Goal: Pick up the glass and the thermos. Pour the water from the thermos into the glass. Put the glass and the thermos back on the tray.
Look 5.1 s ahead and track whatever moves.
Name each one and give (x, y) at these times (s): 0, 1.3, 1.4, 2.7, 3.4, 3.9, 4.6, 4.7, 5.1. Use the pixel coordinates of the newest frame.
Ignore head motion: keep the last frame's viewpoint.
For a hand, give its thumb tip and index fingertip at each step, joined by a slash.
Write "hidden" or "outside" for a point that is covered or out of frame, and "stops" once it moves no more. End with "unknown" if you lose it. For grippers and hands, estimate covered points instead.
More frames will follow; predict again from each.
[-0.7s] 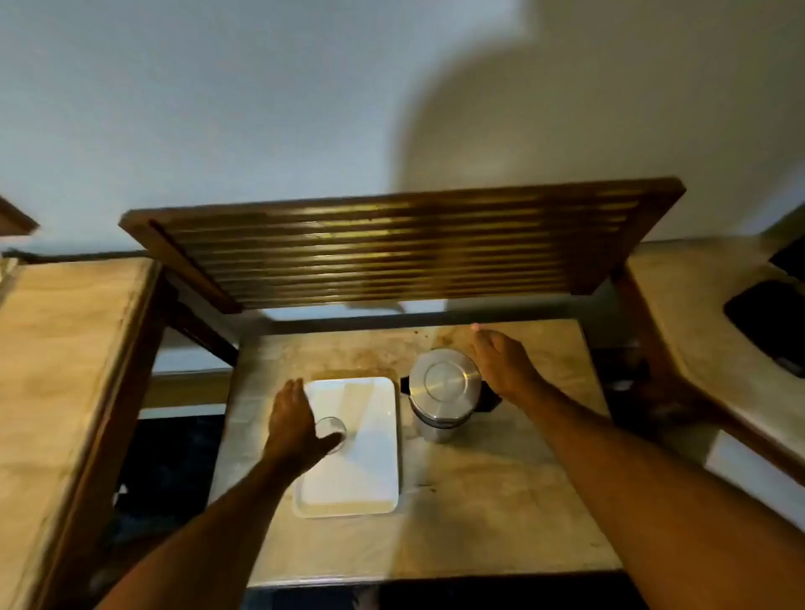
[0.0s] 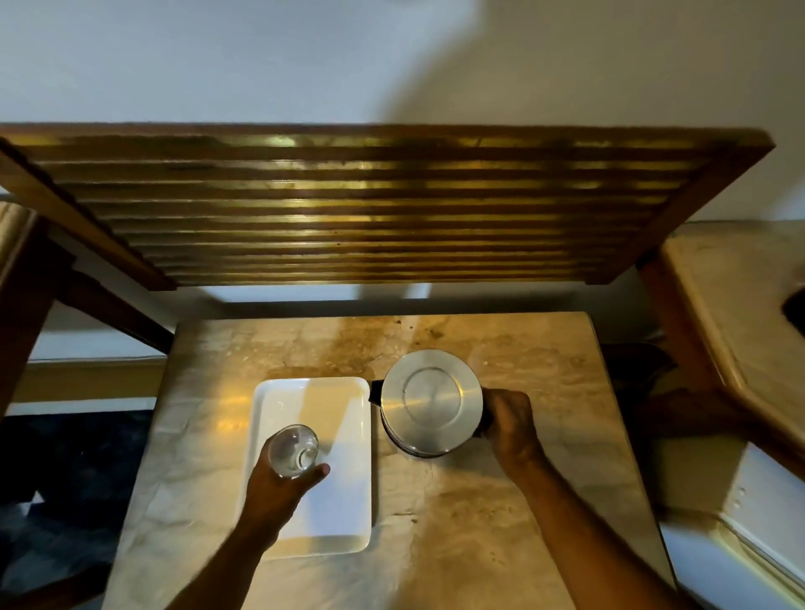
clear drinking glass: (296, 453) hidden hidden hidden hidden hidden hidden hidden (202, 311)
steel thermos with blue handle: (431, 406) hidden hidden hidden hidden hidden hidden hidden (528, 266)

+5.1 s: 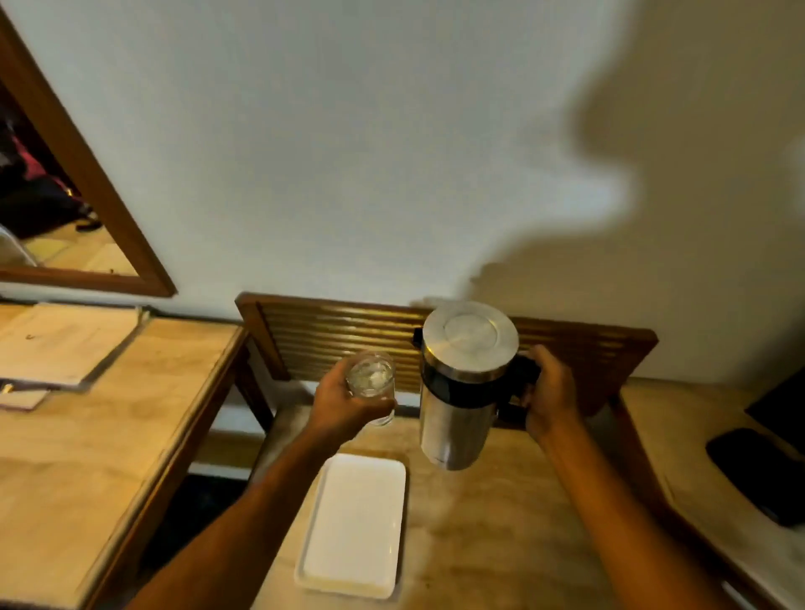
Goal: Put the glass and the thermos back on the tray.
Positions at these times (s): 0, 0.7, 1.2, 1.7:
clear drinking glass: (374, 389) (373, 503) stops
steel thermos with blue handle: (463, 385) (452, 474) (452, 483) (449, 486)
left hand: (392, 409)/(375, 363) (394, 519)/(375, 492) (391, 522)/(371, 498) (396, 517)/(363, 486)
right hand: (524, 352)/(521, 367) (491, 474)/(487, 486) (488, 483)/(485, 497) (484, 484)/(475, 495)

